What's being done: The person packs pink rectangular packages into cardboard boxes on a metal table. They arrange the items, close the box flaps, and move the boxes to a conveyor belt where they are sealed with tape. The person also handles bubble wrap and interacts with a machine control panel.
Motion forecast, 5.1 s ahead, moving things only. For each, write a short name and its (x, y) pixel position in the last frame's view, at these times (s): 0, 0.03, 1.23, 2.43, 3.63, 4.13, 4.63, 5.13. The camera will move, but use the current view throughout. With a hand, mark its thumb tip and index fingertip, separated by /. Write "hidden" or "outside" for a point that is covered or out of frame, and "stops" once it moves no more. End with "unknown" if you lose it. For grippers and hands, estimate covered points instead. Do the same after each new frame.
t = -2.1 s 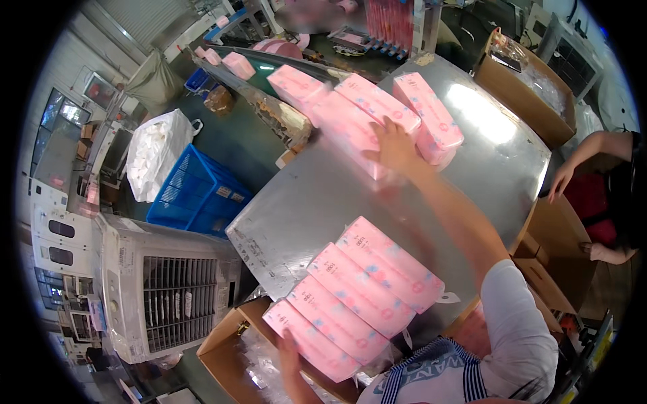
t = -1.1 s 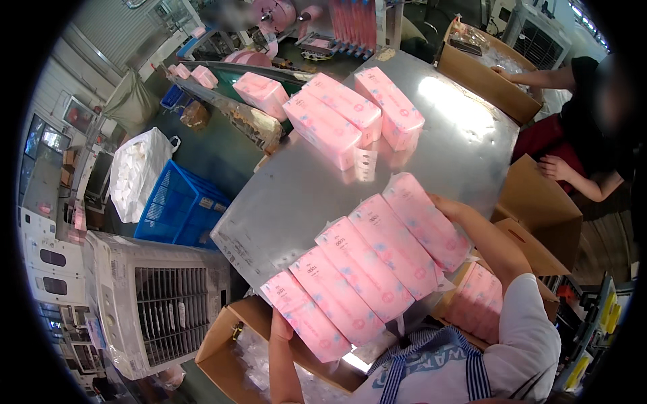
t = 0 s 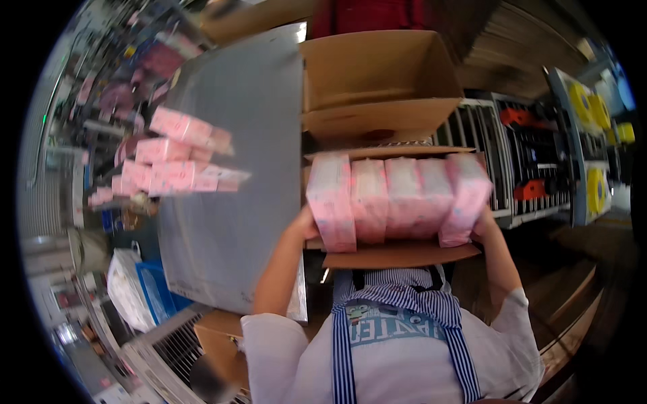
row of four pink packages: (382, 200) (381, 201) (379, 203) (426, 179) hidden hidden hidden hidden
pink tissue package: (465, 198) (462, 199) (452, 194) hidden hidden hidden hidden hidden
cardboard box: (394, 214) (394, 214) (407, 201) (436, 193) (548, 148) (565, 150) (577, 161) (578, 177)
left hand: (323, 196)/(336, 200) (332, 195)/(343, 199) (347, 223)/(342, 193) (377, 209)/(355, 195) (475, 145)/(457, 131) (508, 153)/(498, 140) (429, 232)/(423, 229) (379, 221)/(378, 218)
right hand: (473, 194)/(464, 193) (468, 197)/(460, 196) (456, 229)/(456, 220) (459, 172)/(465, 154) (532, 146)/(532, 139) (515, 176)/(523, 163) (528, 179)/(535, 172) (538, 307)/(542, 309)

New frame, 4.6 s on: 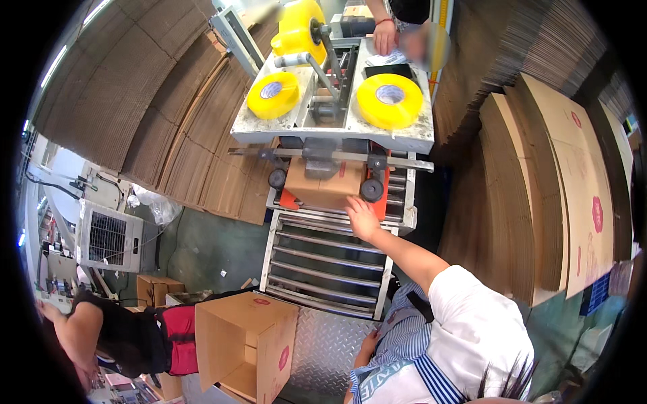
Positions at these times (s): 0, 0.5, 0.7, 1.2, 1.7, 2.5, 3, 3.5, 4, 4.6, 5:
cardboard box: (326, 182) (346, 191) hidden hidden hidden hidden hidden hidden hidden hidden hidden
cardboard box: (576, 177) (576, 177) (582, 188) (598, 178) (503, 336) (342, 370) (316, 402) outside outside (322, 402) outside
left hand: (381, 332)/(378, 329) (359, 360)/(357, 357) (363, 358)/(363, 357) (391, 331)/(390, 328) (372, 390)/(356, 399) outside outside outside outside outside outside
right hand: (353, 220)/(347, 206) (504, 265)/(509, 259) (556, 277)/(563, 268) (605, 269)/(610, 266) unknown

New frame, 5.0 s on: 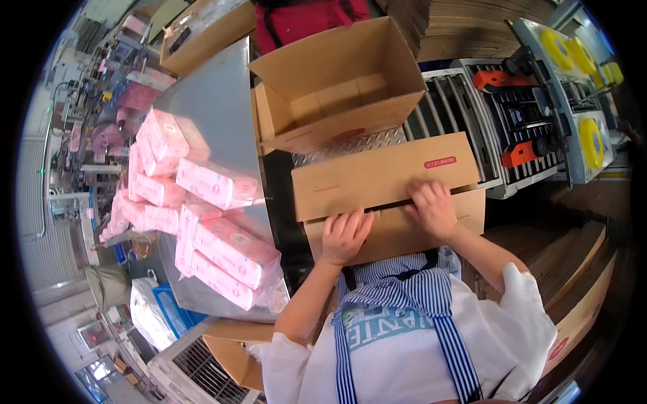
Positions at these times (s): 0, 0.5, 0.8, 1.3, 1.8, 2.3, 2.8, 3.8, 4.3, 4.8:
cardboard box: (389, 200) (361, 193) (413, 175) (380, 198) (386, 204) (344, 208) stops
pair of pink packages: (231, 263) (231, 263) (231, 263) (231, 263) (231, 263) (211, 272) (250, 264) (315, 212) stops
pink tissue package: hidden hidden hidden hidden (198, 237) (198, 237) (198, 237) (187, 211) (244, 230) (242, 234)
pink tissue package: hidden hidden hidden hidden (169, 218) (169, 218) (169, 218) (211, 250) (225, 257) (225, 255)
pink tissue package: hidden hidden hidden hidden hidden (123, 259) (123, 259) (123, 259) (146, 266) (158, 283)
left hand: (366, 229)/(364, 214) (275, 216)/(261, 207) (334, 202)/(328, 190) (312, 231)/(302, 232) (314, 232)/(303, 220) (238, 284)/(242, 279) (258, 258)/(269, 245) (223, 257)/(195, 246) (195, 256)/(177, 248) (215, 283)/(215, 271)
right hand: (409, 208)/(412, 190) (455, 182)/(448, 185) (503, 175)/(498, 172) (462, 178)/(468, 153) (461, 167)/(467, 157) (266, 235)/(262, 220) (306, 218)/(316, 227) (204, 210)/(186, 204) (260, 253)/(256, 218) (242, 252)/(237, 218)

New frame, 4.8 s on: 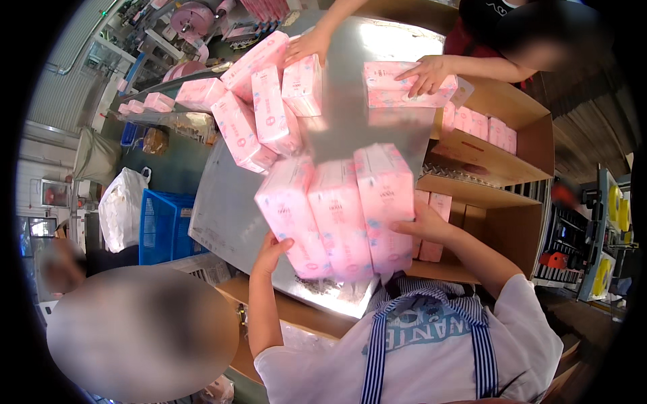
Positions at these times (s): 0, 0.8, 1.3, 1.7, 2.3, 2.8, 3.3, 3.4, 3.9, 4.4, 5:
pink tissue package: (386, 207) (506, 232) (489, 230) stops
pink tissue package: (340, 217) (479, 233) (467, 239) (467, 228) stops
pink tissue package: (293, 214) (465, 222) (449, 231) stops
small clear plastic pieces: hidden hidden hidden hidden (307, 331) (302, 342) (431, 229) (465, 228) (448, 236) (430, 245) hidden
left hand: (293, 241)/(291, 225) (455, 236)/(446, 226) (445, 233)/(435, 226) (318, 323)/(308, 322) (325, 329)/(316, 323) (293, 346)/(295, 340) (430, 242)/(422, 226) (434, 245)/(427, 230) (295, 271)/(285, 269) (423, 241)/(420, 241) (361, 269)/(360, 259)
right hand: (394, 229)/(394, 189) (492, 248)/(512, 232) (455, 223)/(468, 209) (467, 248)/(463, 226) (436, 240)/(432, 232) (437, 242)/(432, 236) (442, 231)/(439, 220) (459, 227)/(460, 219) (452, 254)/(453, 245) (439, 250)/(434, 234) (476, 243)/(477, 244)

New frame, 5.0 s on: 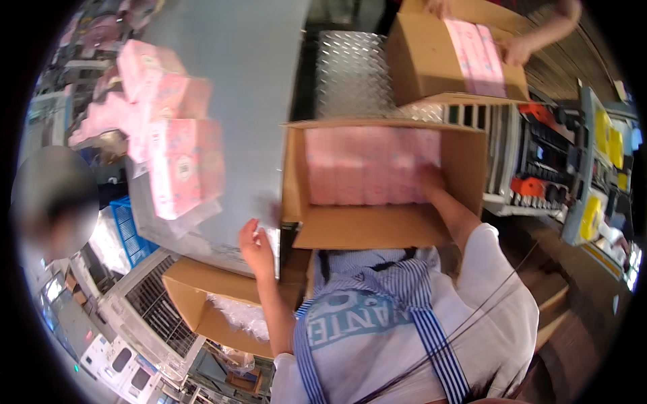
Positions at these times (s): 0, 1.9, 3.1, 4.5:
pair of pink packages: (174, 162) (363, 183) (332, 175) (332, 175)
pair of pink packages: hidden (144, 125) (191, 119) (251, 160)
pink tissue package: hidden hidden (125, 116) (209, 188)
left hand: (260, 231)/(256, 221) (339, 186)/(327, 166) (203, 149)/(190, 141) (198, 191)/(203, 177)
right hand: (421, 172)/(423, 173) (392, 196)/(398, 172) (231, 113)/(245, 104) (303, 138)/(296, 124)

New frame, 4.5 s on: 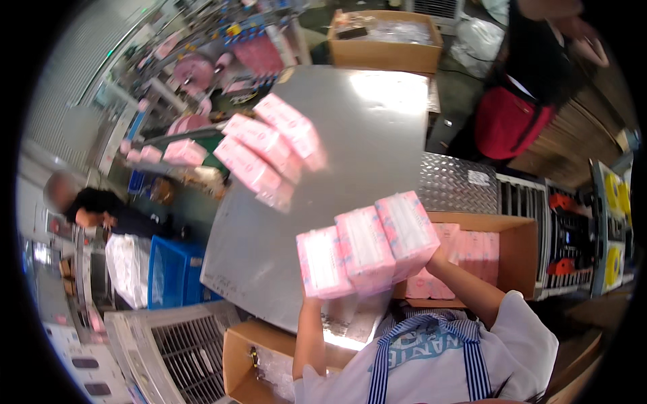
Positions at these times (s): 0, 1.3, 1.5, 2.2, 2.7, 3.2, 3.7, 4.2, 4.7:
cardboard box: (473, 261) (477, 260) (504, 257) (516, 249) (519, 254) (541, 240) (576, 221) (588, 221) (596, 226)
pair of pink packages: (433, 268) (433, 268) (462, 257) hidden hidden hidden hidden hidden hidden
pair of pink packages: (386, 240) (500, 261) (522, 258) (515, 241) hidden hidden hidden hidden hidden
pink tissue package: (323, 263) (447, 258) (475, 257) (481, 241) hidden hidden hidden hidden hidden
left hand: (311, 263)/(314, 253) (441, 294)/(436, 287) (430, 264)/(425, 251) (471, 266)/(468, 244) (457, 262)/(446, 253) (479, 245)/(465, 246) (532, 213)/(520, 201) (554, 222)/(548, 219) (458, 270)/(454, 268)
right hand: (427, 228)/(415, 219) (518, 261)/(518, 258) (537, 253)/(540, 250) (514, 277)/(517, 267) (522, 259)/(530, 250) (550, 214)/(551, 219) (565, 212)/(568, 210) (553, 243)/(560, 237) (567, 251)/(572, 247)

